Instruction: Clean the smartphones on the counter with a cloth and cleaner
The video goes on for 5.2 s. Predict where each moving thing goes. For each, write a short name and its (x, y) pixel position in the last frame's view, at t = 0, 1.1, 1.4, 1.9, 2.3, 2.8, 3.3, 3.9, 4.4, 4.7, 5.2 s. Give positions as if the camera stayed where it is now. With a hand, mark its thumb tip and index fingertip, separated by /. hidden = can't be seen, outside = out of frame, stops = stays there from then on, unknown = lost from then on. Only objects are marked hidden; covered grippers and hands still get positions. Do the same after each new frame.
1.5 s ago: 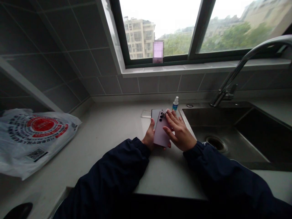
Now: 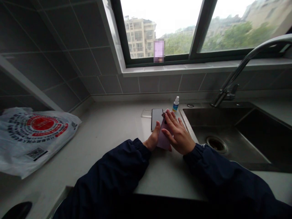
small gray cleaning cloth: (164, 114) (162, 116) (160, 120) (166, 114) (162, 117) (165, 115) (167, 113) (165, 115) (163, 118) (161, 118) (160, 118)
right hand: (163, 130)/(165, 113) (162, 130)/(162, 114) (162, 132)/(158, 119) (164, 128)/(167, 111) (161, 133)/(162, 115) unknown

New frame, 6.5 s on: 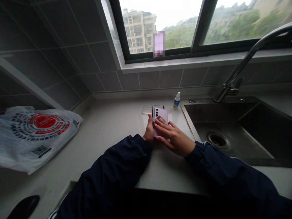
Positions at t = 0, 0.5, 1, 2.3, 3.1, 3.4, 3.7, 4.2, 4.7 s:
lavender smartphone: (161, 123) (161, 123) (160, 123) (166, 127) (166, 127) (164, 123) (156, 117) (152, 116) (152, 116)
small gray cleaning cloth: (158, 119) (158, 119) (158, 118) (164, 110) (165, 109) (162, 112) (161, 119) (164, 117) (166, 116)
left hand: (149, 115)/(166, 119) (149, 115)/(166, 119) (149, 114)/(166, 119) (157, 117)/(174, 121) (161, 120)/(171, 118) (159, 119)/(167, 114) (155, 113)/(166, 117) (150, 111)/(157, 115) (155, 114)/(155, 115)
right hand: (158, 137)/(152, 125) (158, 137)/(152, 124) (158, 137)/(152, 124) (164, 126)/(164, 110) (164, 126)/(166, 108) (163, 129)/(160, 113) (166, 127)/(160, 118) (167, 124)/(165, 119) (167, 121)/(167, 113)

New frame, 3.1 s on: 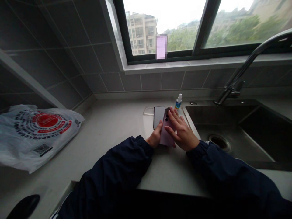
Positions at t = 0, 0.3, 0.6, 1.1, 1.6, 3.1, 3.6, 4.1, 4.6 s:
lavender smartphone: (168, 128) (166, 124) (158, 118) (155, 117) (155, 116) (158, 118) stops
small gray cleaning cloth: (168, 110) (164, 113) (164, 120) (166, 118) (168, 117) (170, 126) (169, 127) (170, 127) (170, 123)
left hand: (162, 121)/(173, 120) (161, 119)/(169, 115) (157, 114)/(168, 118) (153, 111)/(159, 116) (158, 115)/(157, 116) (158, 114)/(161, 111) (155, 112)/(161, 109) (155, 112)/(162, 112) (152, 113)/(164, 112)
right hand: (166, 127)/(168, 109) (165, 130)/(163, 113) (168, 128)/(162, 119) (169, 125)/(168, 120) (169, 122)/(169, 114) (172, 118)/(168, 118) (168, 122)/(166, 119) (169, 123)/(167, 119) (169, 123)/(167, 117)

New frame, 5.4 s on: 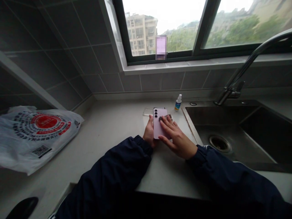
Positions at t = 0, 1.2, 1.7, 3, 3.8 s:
lavender smartphone: (160, 123) (166, 130) (166, 124) (165, 128) (166, 132)
small gray cleaning cloth: (162, 119) (165, 112) (163, 114) (165, 117) (162, 119)
left hand: (151, 116)/(166, 115) (161, 123)/(172, 121) (162, 119)/(169, 117) (158, 116)/(169, 114) (155, 117)/(171, 116)
right hand: (160, 137)/(158, 121) (163, 131)/(164, 113) (163, 133)/(161, 116) (163, 133)/(160, 119) (163, 133)/(159, 119)

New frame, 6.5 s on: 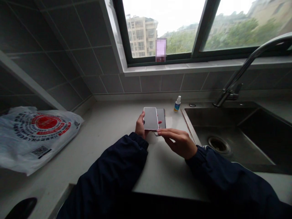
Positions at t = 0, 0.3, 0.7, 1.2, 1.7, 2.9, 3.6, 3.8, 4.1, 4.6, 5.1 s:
lavender smartphone: (151, 119) (143, 116) (145, 119) stops
black smartphone: (161, 119) (161, 119) (161, 119) (161, 119) (161, 119) (161, 121) (163, 117) (162, 117) (158, 122) (155, 125) (160, 129)
small gray cleaning cloth: (157, 133) (156, 135) (155, 136) (156, 137) (156, 137) (169, 131) (168, 131) (168, 132) (167, 134) (169, 130) (174, 125)
left hand: (145, 111)/(154, 111) (142, 112)/(142, 111) (145, 115)/(141, 112) (145, 117)/(141, 112) (151, 123)/(141, 112) (153, 125)/(147, 111) (153, 121)/(148, 109) (155, 120)/(158, 116) (150, 114)/(160, 116) (148, 113)/(162, 118) (152, 118)/(167, 121)
right hand: (164, 136)/(155, 135) (163, 137)/(156, 137) (163, 138)/(156, 137) (162, 138)/(155, 138) (161, 138)/(156, 138) (165, 127)/(165, 128) (165, 126)/(164, 127) (165, 127)/(164, 128) (162, 132)/(162, 133) (166, 125)/(165, 125) (171, 121)/(172, 120)

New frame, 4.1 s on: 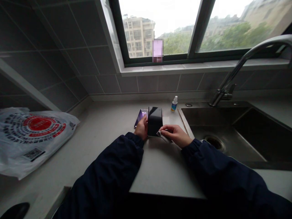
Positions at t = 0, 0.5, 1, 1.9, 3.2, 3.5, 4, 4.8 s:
black smartphone: (155, 122) (153, 125) (157, 129) (149, 123) (159, 132) (159, 134) (160, 135) (162, 138)
small gray cleaning cloth: (164, 134) (166, 130) (171, 125) (164, 130) (177, 118) (163, 120) (161, 119) (159, 119)
left hand: (148, 114)/(157, 116) (145, 114)/(160, 118) (149, 118)/(164, 121) (140, 114)/(157, 114) (151, 120)/(169, 125) (153, 121)/(168, 124) (153, 121)/(168, 122) (152, 121)/(166, 120)
right hand: (159, 132)/(159, 133) (163, 125)/(162, 125) (168, 121)/(169, 120) (165, 122)/(161, 122) (176, 116)/(174, 115) (161, 129)/(158, 119) (159, 133)/(157, 119) (158, 137)/(155, 120)

